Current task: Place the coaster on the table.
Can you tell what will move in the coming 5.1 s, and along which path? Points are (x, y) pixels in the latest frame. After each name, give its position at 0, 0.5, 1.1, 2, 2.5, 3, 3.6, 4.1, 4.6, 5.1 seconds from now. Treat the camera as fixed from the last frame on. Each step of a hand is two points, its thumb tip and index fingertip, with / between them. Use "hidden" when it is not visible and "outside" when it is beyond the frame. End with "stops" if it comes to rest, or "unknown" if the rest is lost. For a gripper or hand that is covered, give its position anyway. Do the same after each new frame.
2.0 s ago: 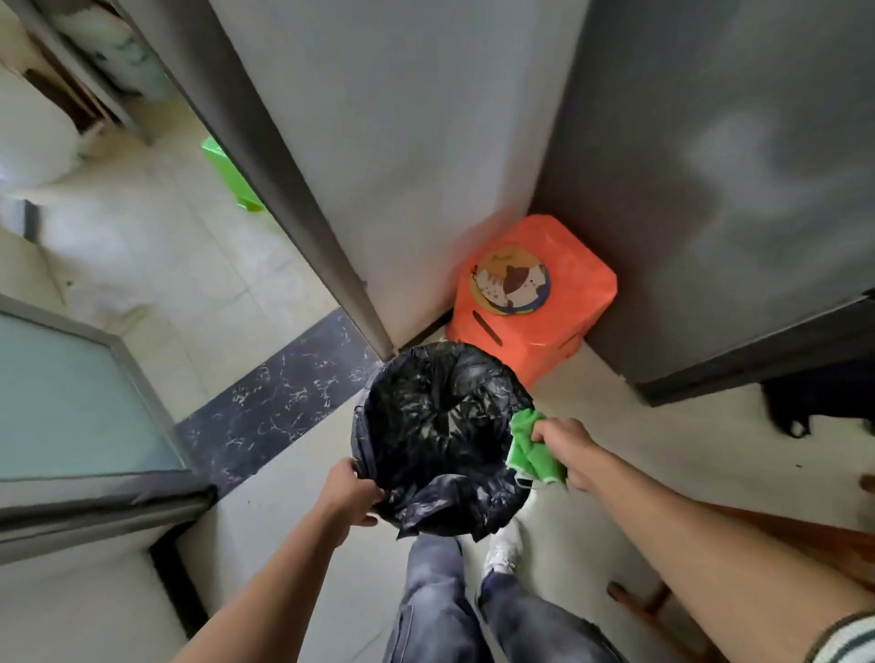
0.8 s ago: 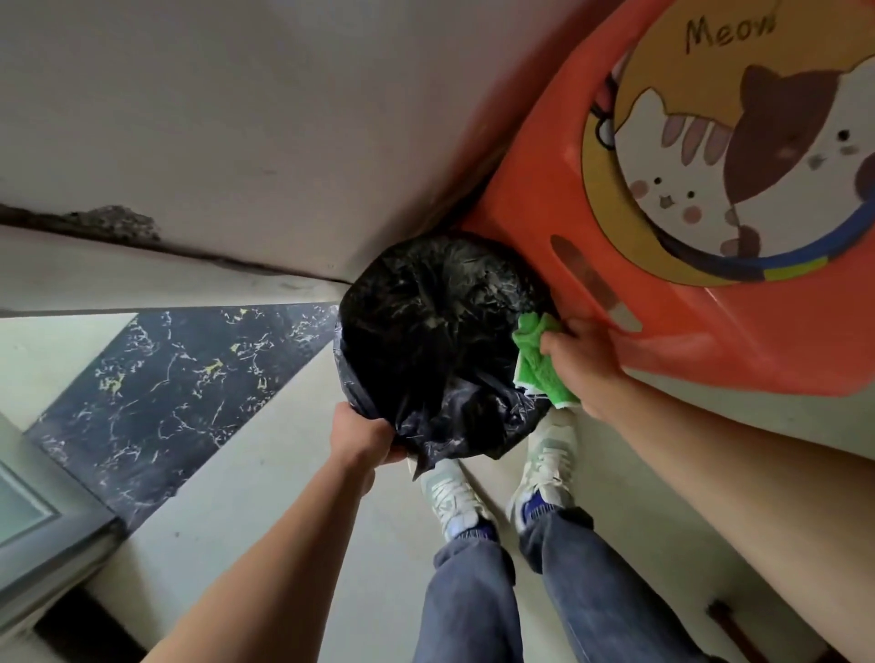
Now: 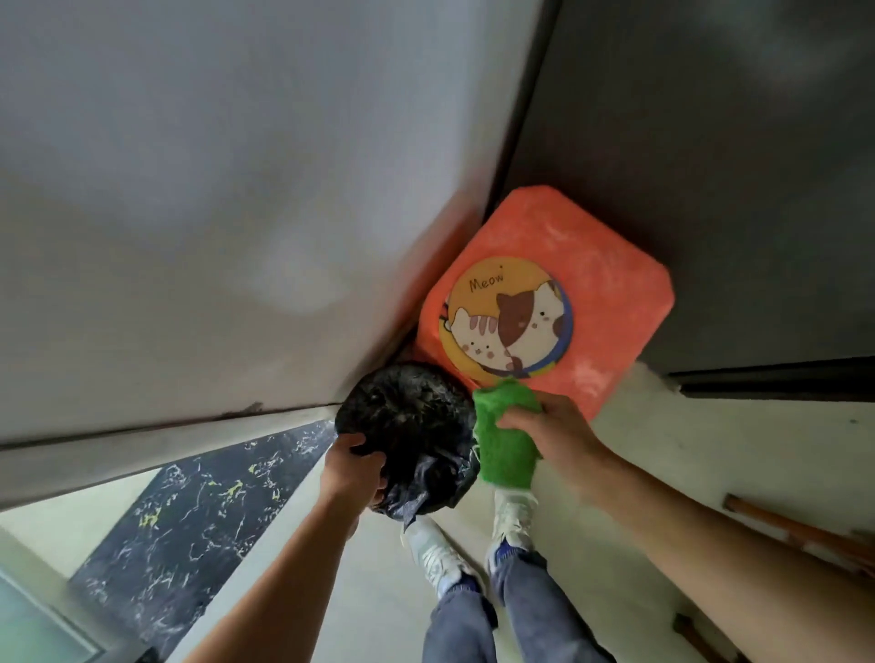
green cloth: (505, 433) (566, 203) (573, 228) (547, 216) stops
orange Meow cat coaster: (506, 314) (506, 314) (507, 312) (522, 361) (556, 537) outside outside hidden outside outside
blue dog coaster: (561, 344) (561, 344) (562, 342) (575, 403) (622, 633) outside outside hidden outside outside
yellow rabbit coaster: (459, 364) (459, 364) (478, 389) (508, 429) (505, 635) outside hidden hidden hidden outside
left hand: (378, 458)/(366, 437) (449, 331)/(461, 316) (480, 326)/(462, 294) (490, 376)/(490, 364) (514, 597)/(525, 491) outside unknown
right hand: (494, 424)/(492, 416) (555, 166)/(570, 192) (593, 217)/(587, 194) (551, 359)/(560, 356) (619, 580)/(642, 527) outside unknown

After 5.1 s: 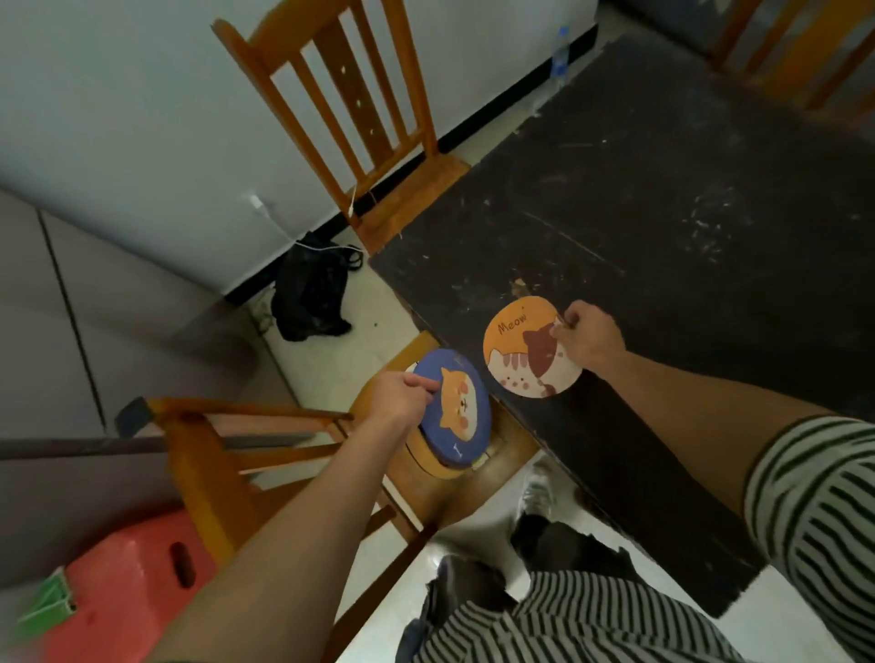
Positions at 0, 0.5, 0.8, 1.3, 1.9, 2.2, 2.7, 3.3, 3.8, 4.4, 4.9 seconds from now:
blue dog coaster: (453, 407) (450, 413) (486, 430) (560, 479) (712, 426) (775, 382) (800, 367) (829, 364) stops
brown bear coaster: hidden hidden hidden (562, 578) (751, 521) (763, 443) (774, 454) outside outside outside outside
yellow rabbit coaster: (433, 459) (430, 467) (453, 495) (519, 564) (701, 511) (740, 502) (756, 517) outside outside outside outside
left hand: (424, 394)/(440, 388) (428, 406)/(442, 392) (459, 426)/(470, 410) (523, 483)/(515, 442) (711, 438)/(705, 428) (743, 433)/(742, 413) (738, 433)/(746, 423) outside outside outside outside
right hand: (555, 326)/(564, 321) (567, 324)/(581, 289) (545, 375)/(547, 373) (606, 482)/(613, 453) (775, 411)/(781, 401) (852, 371)/(861, 362) outside outside outside outside outside

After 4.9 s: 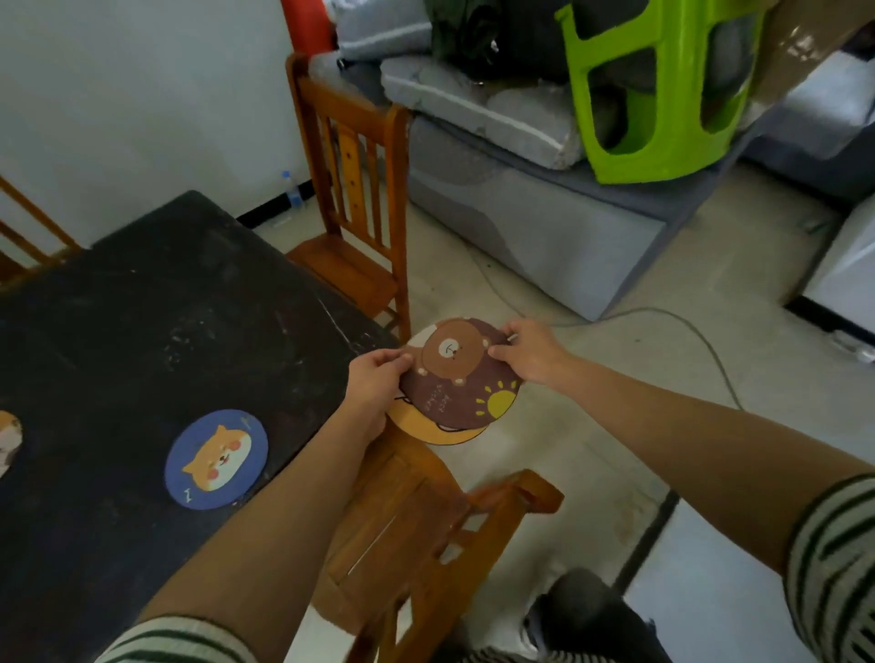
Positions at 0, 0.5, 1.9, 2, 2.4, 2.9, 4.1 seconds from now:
brown bear coaster: (459, 373) (490, 299) (264, 272) (260, 277) (255, 279) (253, 279) hidden
yellow rabbit coaster: (431, 422) (462, 336) (269, 300) (270, 300) (273, 300) (276, 298) (282, 61)
left hand: (405, 354)/(411, 351) (428, 307)/(430, 309) (228, 316)/(234, 307) (229, 316)/(235, 311) (237, 322)/(240, 316) (242, 319)/(242, 320) (249, 45)/(243, 46)
right hand: (489, 349)/(492, 344) (503, 277)/(504, 275) (242, 263)/(234, 265) (238, 266)/(232, 267) (242, 262)/(237, 262) (241, 260)/(236, 254) (347, 31)/(340, 31)

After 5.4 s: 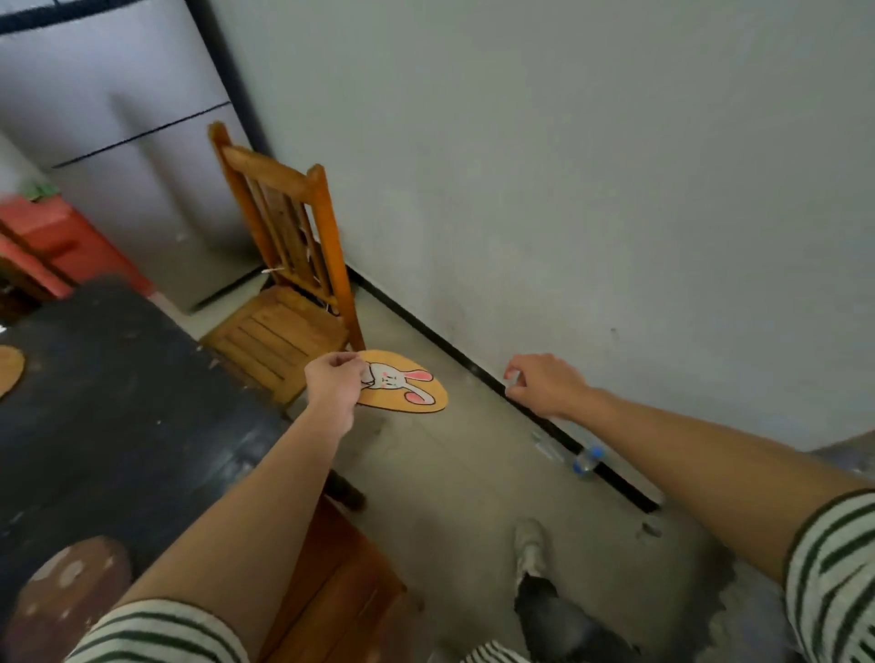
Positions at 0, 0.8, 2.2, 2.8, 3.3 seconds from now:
yellow rabbit coaster: (396, 381) (290, 318) (143, 351) (131, 359) (133, 359)
left hand: (358, 358)/(359, 355) (241, 318)/(244, 317) (153, 363)/(140, 384) (158, 393)/(137, 409) (165, 394)/(138, 409)
right hand: (511, 389)/(506, 380) (318, 293)/(330, 303) (138, 328)/(138, 332) (143, 349)/(123, 346) (149, 352)/(125, 345)

